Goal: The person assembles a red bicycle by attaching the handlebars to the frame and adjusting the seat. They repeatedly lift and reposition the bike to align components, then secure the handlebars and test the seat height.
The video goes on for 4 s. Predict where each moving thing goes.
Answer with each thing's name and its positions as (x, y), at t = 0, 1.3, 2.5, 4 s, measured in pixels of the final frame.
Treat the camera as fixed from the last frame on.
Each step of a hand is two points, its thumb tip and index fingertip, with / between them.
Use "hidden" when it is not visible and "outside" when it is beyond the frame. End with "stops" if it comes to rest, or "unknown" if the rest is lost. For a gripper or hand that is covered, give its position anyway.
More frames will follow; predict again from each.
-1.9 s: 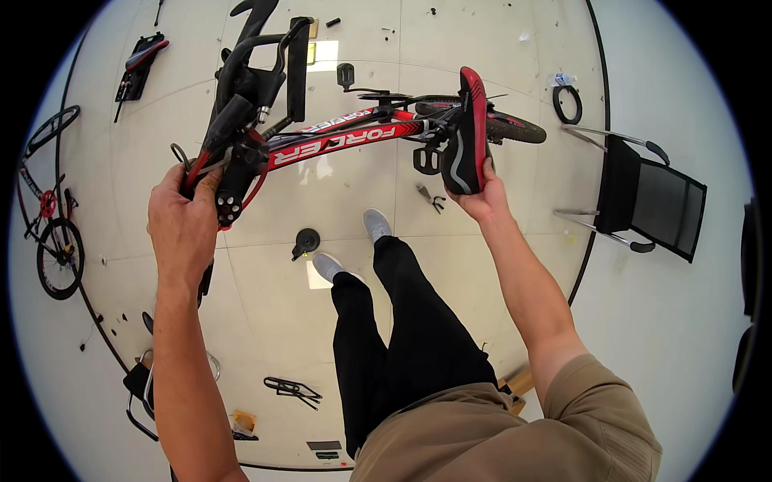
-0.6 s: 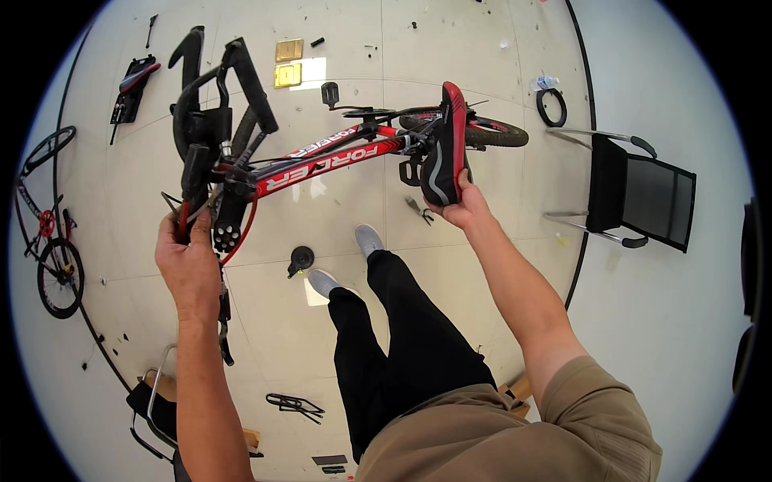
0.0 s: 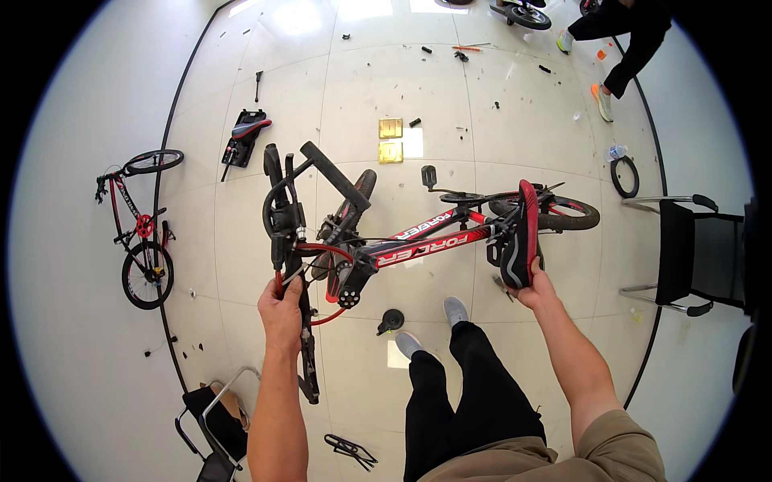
red and black FOREVER bicycle: (428, 246) (440, 242) (409, 212) (416, 221)
left hand: (298, 277)/(299, 275) (383, 284)/(347, 250) (261, 256)/(256, 254) (310, 283)/(294, 279)
right hand: (537, 255)/(519, 256) (528, 260)/(513, 262) (487, 203)/(478, 218) (351, 263)/(314, 250)

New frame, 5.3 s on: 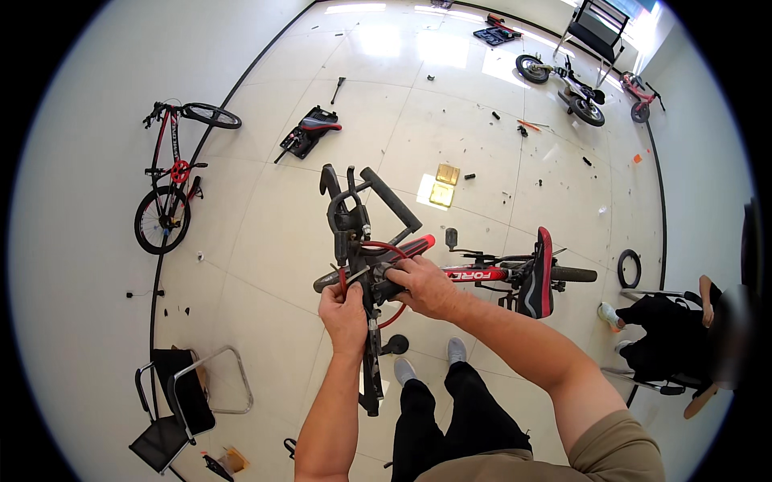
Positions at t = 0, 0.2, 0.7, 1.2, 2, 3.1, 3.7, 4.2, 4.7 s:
red and black FOREVER bicycle: (458, 275) (462, 275) (463, 271) (467, 273) (465, 272) (456, 267) (489, 274) (460, 257) (461, 251)
left hand: (355, 284)/(353, 286) (358, 295)/(356, 297) (356, 285)/(348, 282) (362, 280)/(353, 288) (356, 293)/(344, 281) (375, 272)/(357, 258) (421, 256)/(404, 245) (376, 230)/(366, 227) (360, 236)/(354, 233)
right hand: (398, 299)/(390, 276) (398, 302)/(389, 281) (394, 297)/(377, 272) (390, 301)/(378, 279) (389, 302)/(384, 285) (386, 280)/(392, 261) (497, 384)/(504, 370) (492, 460)/(491, 460) (516, 410)/(516, 408)

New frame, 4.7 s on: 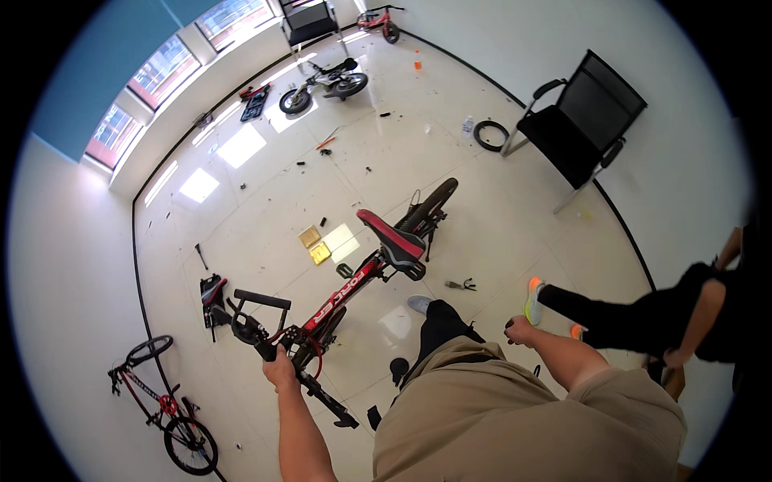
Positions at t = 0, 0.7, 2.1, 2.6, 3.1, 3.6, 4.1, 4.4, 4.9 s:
red and black FOREVER bicycle: (346, 290) (350, 309) (340, 292) (343, 289) (355, 309) (368, 312) (357, 322) (338, 321) (334, 304)
left hand: (280, 345)/(277, 346) (303, 380)/(296, 385) (277, 350)/(273, 356) (277, 357)/(274, 359) (310, 397)/(304, 399) (320, 417)/(316, 424) (296, 419)/(295, 441) (272, 408)/(279, 426) (264, 387)/(267, 392)
right hand: (506, 333)/(506, 331) (419, 269)/(417, 259) (412, 260)/(405, 237) (399, 261)/(413, 235) (405, 274)/(417, 251) (411, 287)/(422, 264) (389, 299)/(401, 277) (369, 304)/(380, 284) (372, 276)/(382, 258)

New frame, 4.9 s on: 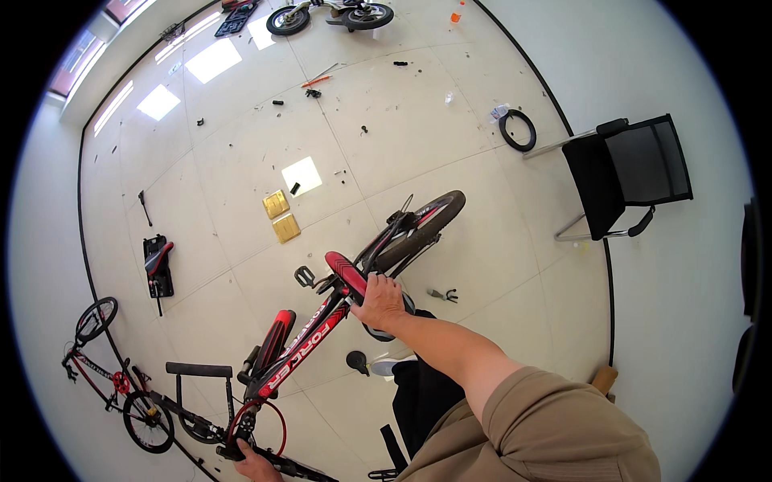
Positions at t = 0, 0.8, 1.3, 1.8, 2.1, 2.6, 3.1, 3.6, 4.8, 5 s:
red and black FOREVER bicycle: (309, 341) (349, 291) (314, 339) (279, 379) (271, 392) (269, 390) (285, 352) (313, 313) (292, 345) (275, 368)
left hand: (237, 438)/(238, 437) (256, 389)/(256, 390) (237, 437)/(243, 445) (228, 468)/(234, 468) (223, 475)/(227, 476) (226, 469)/(230, 470) (222, 440)/(223, 440) (234, 406)/(233, 406) (230, 432)/(229, 431) (225, 446)/(225, 446)
right hand: (357, 305)/(372, 282) (399, 253)/(418, 232) (352, 306)/(369, 285) (310, 354)/(322, 334) (298, 365)/(310, 344) (303, 356)/(315, 332) (329, 313)/(344, 290) (370, 271)/(390, 247) (350, 293)/(369, 268) (331, 314)/(350, 288)

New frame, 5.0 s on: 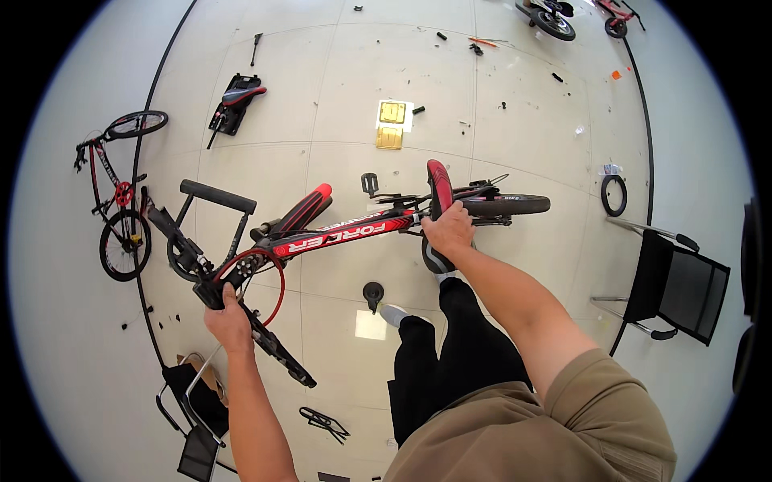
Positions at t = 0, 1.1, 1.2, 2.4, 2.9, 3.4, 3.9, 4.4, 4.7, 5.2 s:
red and black FOREVER bicycle: (350, 231) (266, 327) (265, 329) (272, 379) (286, 378) (249, 379) (244, 385) (261, 375) (282, 381) (263, 384)
left hand: (230, 285)/(227, 286) (205, 398)/(209, 399) (206, 400)/(209, 401) (241, 451)/(252, 453) (262, 461)/(275, 466) (220, 440)/(221, 440) (214, 434)/(217, 434) (236, 445)/(241, 445) (261, 458)/(267, 459) (236, 449)/(236, 449)
right hand: (428, 218)/(457, 208) (303, 302)/(321, 282) (301, 304)/(319, 285) (293, 362)/(301, 341) (313, 367)/(320, 345) (279, 343)/(288, 322) (283, 333)/(296, 312) (294, 347)/(303, 326) (313, 362)/(320, 340) (291, 353)/(299, 334)

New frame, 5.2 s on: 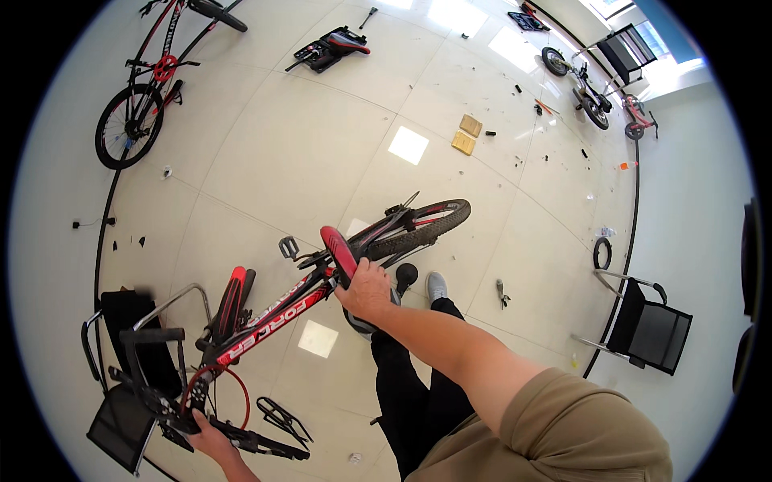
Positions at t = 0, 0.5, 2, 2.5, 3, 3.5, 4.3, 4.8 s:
red and black FOREVER bicycle: (283, 317) (267, 306) (291, 285) (282, 278) (281, 283) (287, 283) (288, 291) (284, 290)
left hand: (193, 408)/(191, 408) (172, 373)/(168, 372) (172, 369)/(172, 380) (164, 363)/(164, 369) (164, 362)/(163, 361) (169, 364)/(170, 388) (182, 388)/(187, 405) (174, 384)/(177, 386)
right hand: (341, 286)/(363, 265) (341, 259)/(367, 241) (337, 261)/(360, 246) (327, 256)/(350, 239) (329, 260)/(352, 240) (329, 260)/(353, 243) (332, 279)/(356, 256) (333, 273)/(356, 255)

